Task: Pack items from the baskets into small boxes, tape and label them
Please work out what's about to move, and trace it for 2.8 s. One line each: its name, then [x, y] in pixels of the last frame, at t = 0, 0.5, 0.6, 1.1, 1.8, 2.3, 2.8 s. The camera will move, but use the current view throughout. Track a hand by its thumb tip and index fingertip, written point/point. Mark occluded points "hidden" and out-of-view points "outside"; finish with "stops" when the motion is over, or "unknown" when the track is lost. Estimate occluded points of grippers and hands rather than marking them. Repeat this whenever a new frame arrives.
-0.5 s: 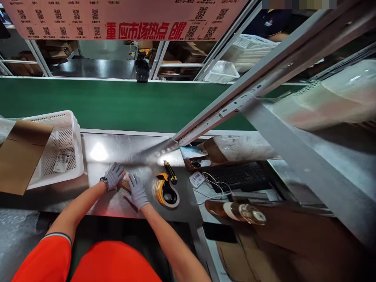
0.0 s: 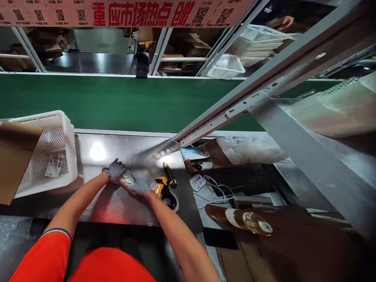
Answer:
small item in bubble wrap: [128, 179] [132, 194] [132, 195] [128, 209] [120, 202] [123, 203] [115, 208]
left hand: [119, 180]/[124, 172] [119, 197]/[129, 184] [120, 196]/[129, 185] [125, 219]/[130, 199] [119, 209]/[122, 194] [115, 224]/[118, 200] [108, 214]/[111, 209]

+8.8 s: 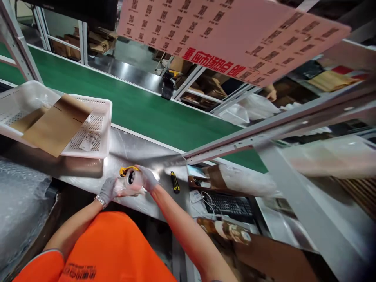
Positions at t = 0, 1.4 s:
small item in bubble wrap: [122, 188] [129, 184]

